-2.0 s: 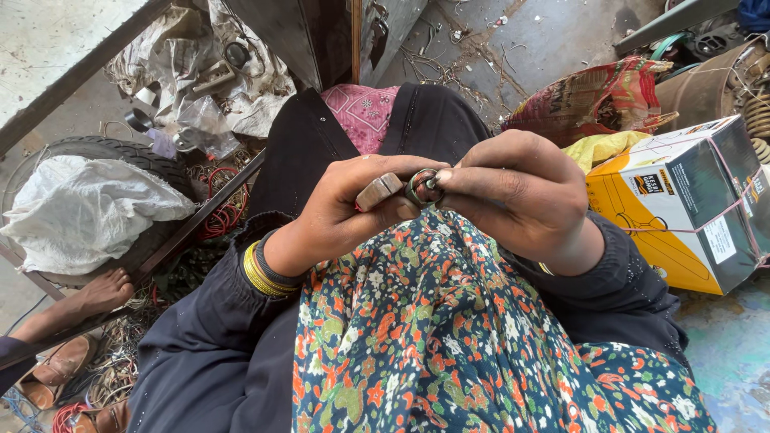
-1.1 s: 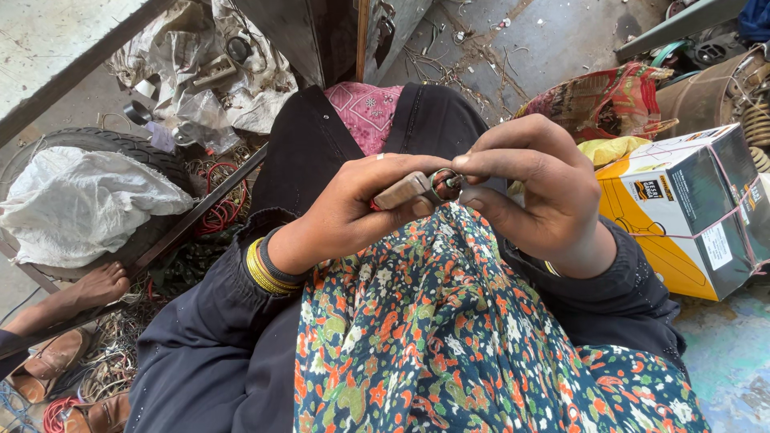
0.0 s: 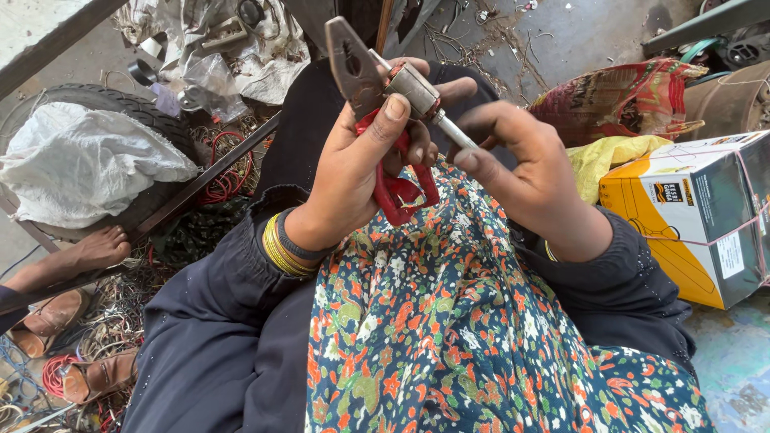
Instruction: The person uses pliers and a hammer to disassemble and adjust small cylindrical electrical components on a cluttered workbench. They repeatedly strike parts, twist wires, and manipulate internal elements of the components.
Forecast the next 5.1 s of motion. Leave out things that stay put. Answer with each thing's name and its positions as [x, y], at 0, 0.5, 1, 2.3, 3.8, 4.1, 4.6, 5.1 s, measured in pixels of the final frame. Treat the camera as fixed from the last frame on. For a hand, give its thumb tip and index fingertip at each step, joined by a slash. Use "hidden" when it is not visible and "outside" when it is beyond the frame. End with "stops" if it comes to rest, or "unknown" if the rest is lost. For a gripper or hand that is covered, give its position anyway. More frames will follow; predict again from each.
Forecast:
small motor armature with copper windings and steel shaft: [416, 93] [436, 115] [436, 105] [431, 133] [327, 67] [341, 81] [338, 82] [348, 87]
red-handled pliers: [374, 126] [381, 130] [380, 121] [391, 151] [436, 155] [432, 160] [434, 154] [459, 137]
left hand: [391, 100]/[415, 72] [423, 131]/[433, 84] [428, 123]/[434, 74] [429, 138]/[428, 61] [310, 99]/[280, 8] [325, 112]/[304, 24] [325, 126]/[303, 44] [328, 124]/[314, 30]
right hand: [463, 157]/[463, 136] [465, 158]/[452, 139] [463, 147]/[453, 129] [416, 179]/[399, 149] [491, 181]/[463, 180] [488, 184]/[444, 155] [490, 177]/[453, 159] [507, 171]/[476, 164]

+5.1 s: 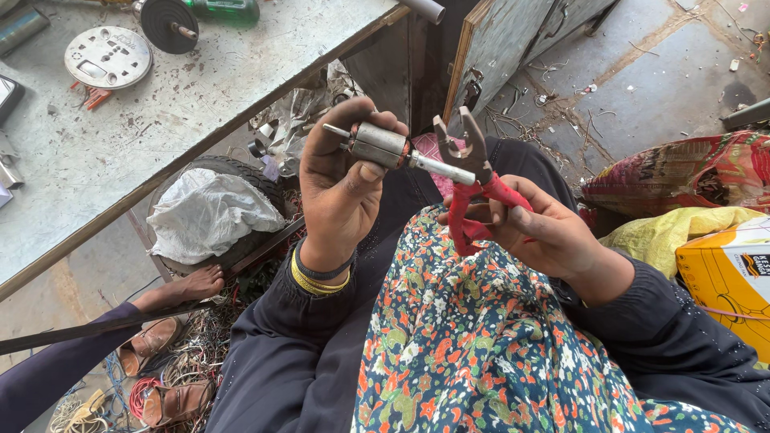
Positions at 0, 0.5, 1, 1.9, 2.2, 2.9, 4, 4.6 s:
small motor armature with copper windings and steel shaft: [384, 147] [390, 141] [383, 129] [388, 139] [391, 138] [415, 150] [405, 149] [368, 106]
red-handled pliers: [478, 183] [478, 188] [479, 188] [479, 188] [480, 185] [480, 172] [386, 34] [285, 34]
left hand: [369, 171]/[363, 112] [368, 151]/[378, 103] [354, 130]/[388, 94] [357, 137]/[388, 118] [371, 134]/[389, 120] [408, 172]/[393, 129] [419, 175]/[400, 118] [379, 141]/[357, 77]
right hand: [521, 210]/[495, 205] [530, 218]/[504, 215] [537, 222]/[507, 216] [536, 220]/[506, 213] [535, 216]/[508, 213] [532, 199]/[502, 196] [397, 63]/[402, 42] outside

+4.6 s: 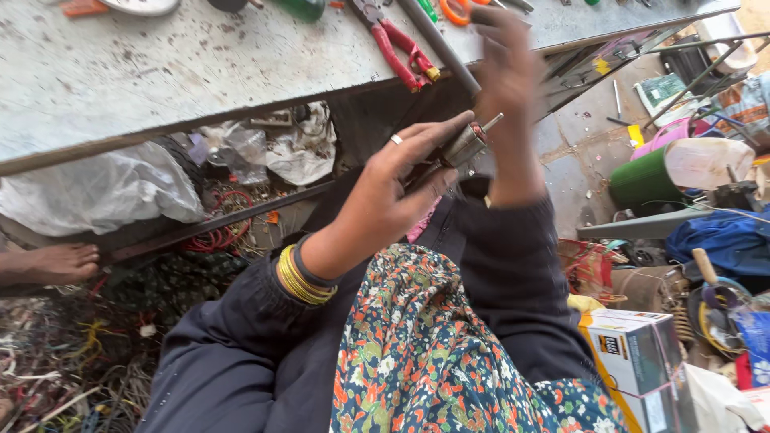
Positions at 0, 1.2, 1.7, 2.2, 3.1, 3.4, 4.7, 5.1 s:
small motor armature with copper windings and steel shaft: [464, 146] [461, 190] [464, 190] [474, 198] [493, 205] [495, 214] [491, 217] [484, 207]
left hand: [455, 179]/[470, 116] [448, 191]/[458, 159] [454, 191]/[458, 166] [463, 195]/[474, 181] [485, 227]/[495, 179] [489, 235]/[500, 192] [483, 224]/[500, 192] [478, 216]/[486, 181]
right hand: [486, 31]/[473, 19] [484, 214]/[492, 203] [487, 219]/[495, 212] [500, 209]/[503, 202] [513, 216]/[523, 209] [508, 220]/[525, 209] [519, 231]/[534, 225] [502, 229]/[516, 225]

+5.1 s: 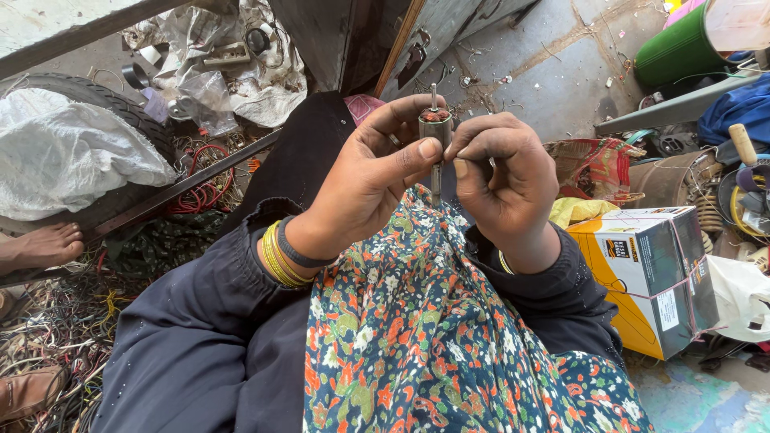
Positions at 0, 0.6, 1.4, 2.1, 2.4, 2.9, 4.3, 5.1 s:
small motor armature with copper windings and steel shaft: [434, 135] [451, 169] [446, 147] [418, 123] [414, 133] [414, 136] [412, 123] [439, 153]
left hand: [425, 146]/[437, 101] [448, 183]/[469, 132] [433, 165]/[462, 120] [395, 115]/[428, 90] [404, 130]/[415, 105] [412, 136]/[413, 108] [418, 141]/[423, 78] [446, 184]/[444, 127]
right hand: [458, 158]/[472, 151] [487, 159]/[497, 129] [471, 150]/[485, 136] [451, 187]/[459, 174] [465, 188]/[471, 173] [444, 149]/[453, 137] [446, 179]/[447, 161] [454, 173]/[471, 161]

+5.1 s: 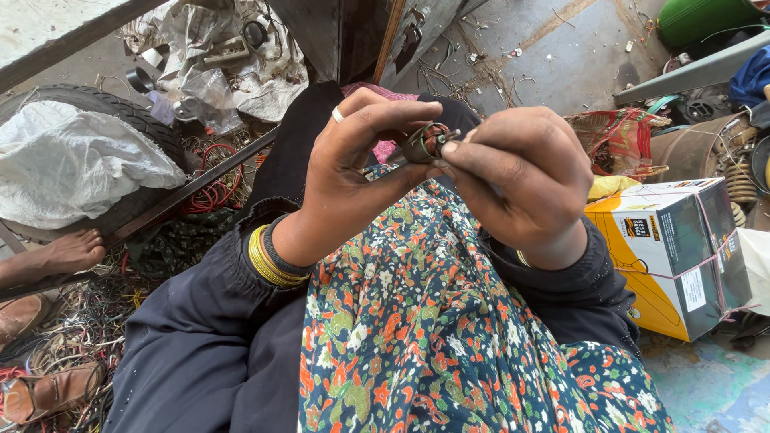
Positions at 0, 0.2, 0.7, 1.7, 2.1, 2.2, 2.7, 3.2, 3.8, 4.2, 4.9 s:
small motor armature with copper windings and steel shaft: [426, 142] [430, 148] [445, 158] [405, 109] [402, 112] [408, 121] [445, 155] [457, 161] [435, 151] [439, 155] [429, 153]
left hand: [438, 173]/[429, 114] [438, 170]/[437, 115] [440, 184]/[446, 129] [397, 127]/[410, 70] [393, 126]/[398, 82] [399, 133]/[406, 94] [442, 183]/[462, 134] [442, 179]/[468, 142] [423, 174]/[431, 131] [425, 174]/[434, 131] [420, 171]/[435, 133]
right hand: [444, 162]/[458, 148] [462, 155]/[478, 153] [475, 169]/[478, 140] [451, 151]/[467, 119] [436, 162]/[453, 128] [446, 152]/[469, 127] [481, 153]/[506, 109] [488, 150]/[517, 91] [450, 158]/[471, 101] [457, 169]/[455, 143] [460, 174]/[469, 153]

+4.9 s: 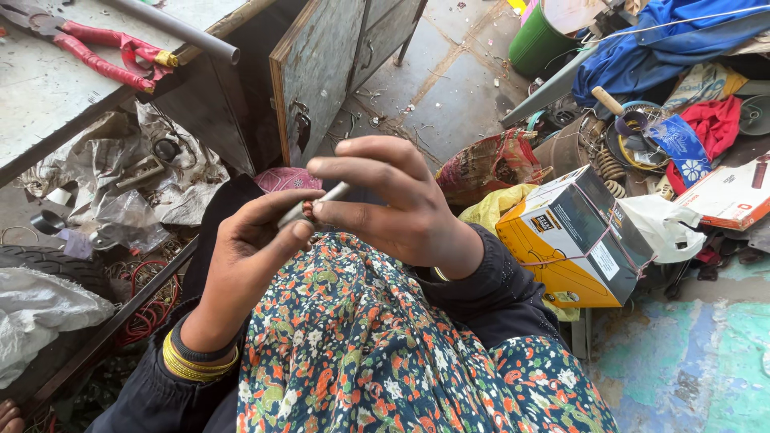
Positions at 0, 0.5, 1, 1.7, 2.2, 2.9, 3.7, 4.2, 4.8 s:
small motor armature with copper windings and steel shaft: [302, 214] [307, 226] [313, 239] [315, 243] [283, 201] [276, 194] [314, 247] [291, 221] [294, 198]
left hand: [307, 230]/[314, 196] [327, 241]/[323, 204] [329, 255]/[326, 217] [312, 256]/[327, 228] [279, 208]/[285, 180] [286, 205]/[279, 184] [326, 264]/[330, 239] [280, 234]/[290, 205] [280, 210]/[283, 180]
right hand: [326, 224]/[318, 207] [333, 232]/[323, 214] [337, 237]/[324, 216] [353, 234]/[340, 226] [307, 199]/[302, 183] [318, 220]/[296, 194] [348, 257]/[344, 241] [323, 228]/[309, 211] [309, 200]/[303, 177]

